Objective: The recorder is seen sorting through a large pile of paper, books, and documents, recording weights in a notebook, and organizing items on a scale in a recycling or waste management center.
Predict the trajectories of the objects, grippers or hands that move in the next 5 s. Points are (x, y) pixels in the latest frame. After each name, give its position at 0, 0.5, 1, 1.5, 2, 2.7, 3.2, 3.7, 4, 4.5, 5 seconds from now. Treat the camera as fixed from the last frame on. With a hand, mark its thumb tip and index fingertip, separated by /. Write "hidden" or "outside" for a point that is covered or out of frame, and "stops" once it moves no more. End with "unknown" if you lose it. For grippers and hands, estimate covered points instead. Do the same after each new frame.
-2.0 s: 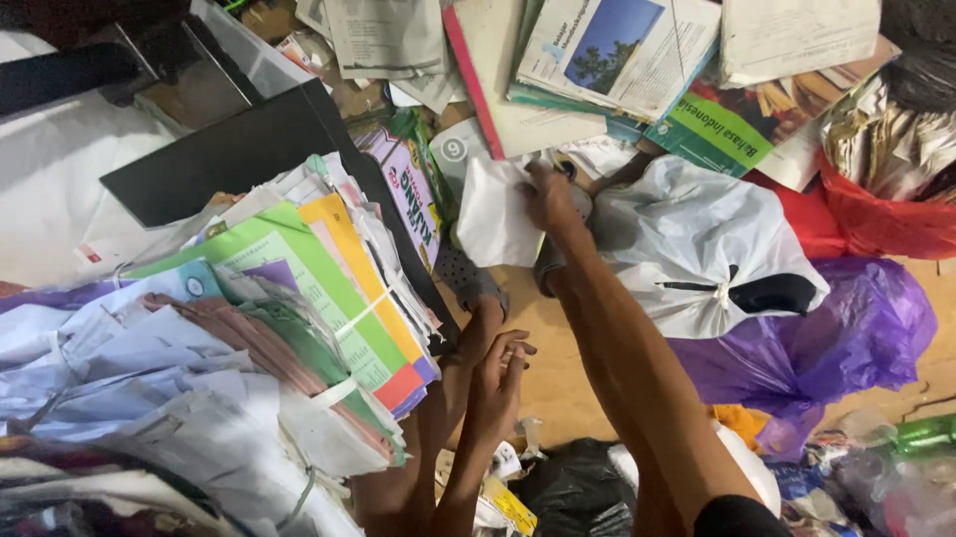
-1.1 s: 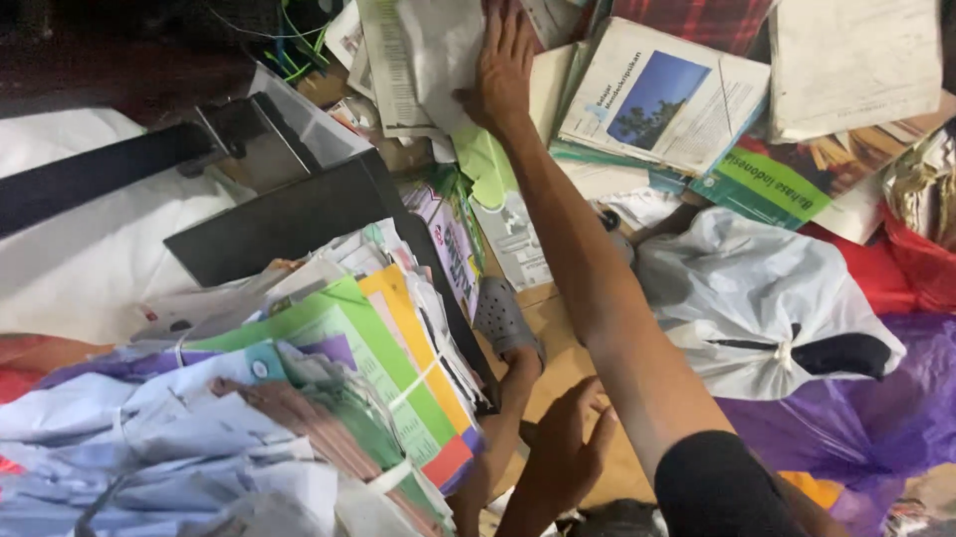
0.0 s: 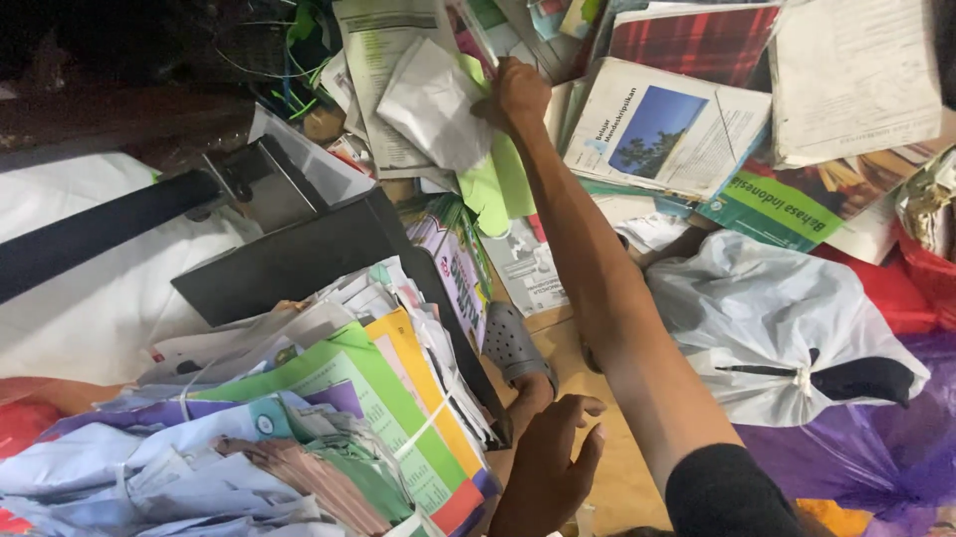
white and light green paper sheets: (456, 124) (523, 173) outside hidden hidden hidden hidden hidden hidden hidden hidden
bundle of grey printed papers: (396, 82) (494, 29) hidden hidden hidden hidden hidden hidden hidden hidden hidden
left hand: (603, 434)/(598, 411) (585, 491)/(591, 462) outside unknown
right hand: (477, 110)/(505, 71) (587, 202)/(611, 144) unknown

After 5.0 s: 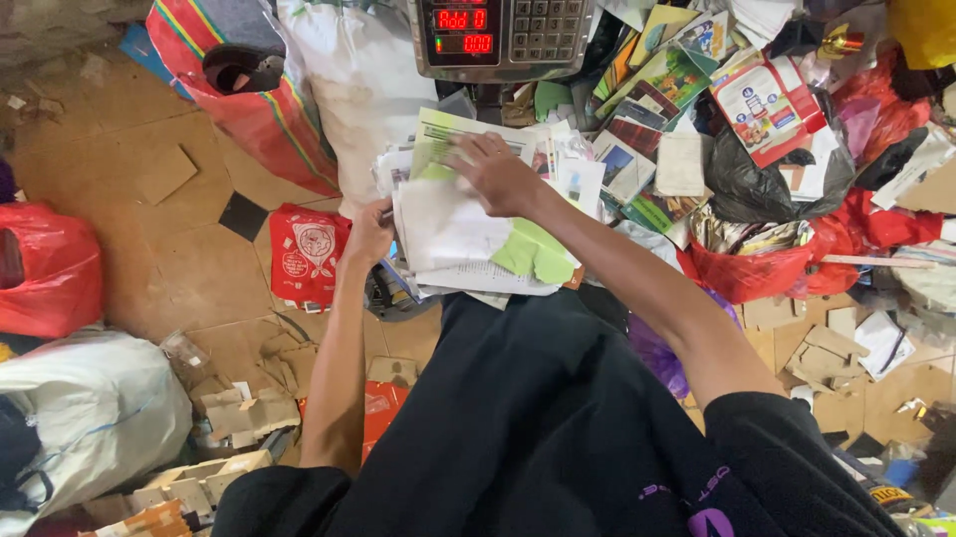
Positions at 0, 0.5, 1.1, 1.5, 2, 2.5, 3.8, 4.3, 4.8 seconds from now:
white and light green paper sheets: (471, 227) (472, 235) (488, 242) (489, 245) (486, 225) (467, 206) (503, 217) stops
bundle of grey printed papers: (471, 172) (459, 166) (487, 174) (519, 191) (551, 182) (548, 173) stops
left hand: (399, 220)/(410, 196) (395, 223)/(401, 200) (443, 176)/(441, 166) (478, 163)/(488, 155) (490, 150)/(486, 108) (483, 296)/(496, 240) (476, 303)/(520, 238) (519, 306)/(526, 228) (537, 299)/(533, 219)
right hand: (470, 193)/(439, 157) (473, 209)/(429, 147) (505, 232)/(524, 190) (503, 236)/(487, 210) (486, 204)/(482, 178) (474, 176)/(480, 152) (613, 296)/(623, 273) (592, 292)/(597, 274) (633, 291)/(633, 273)

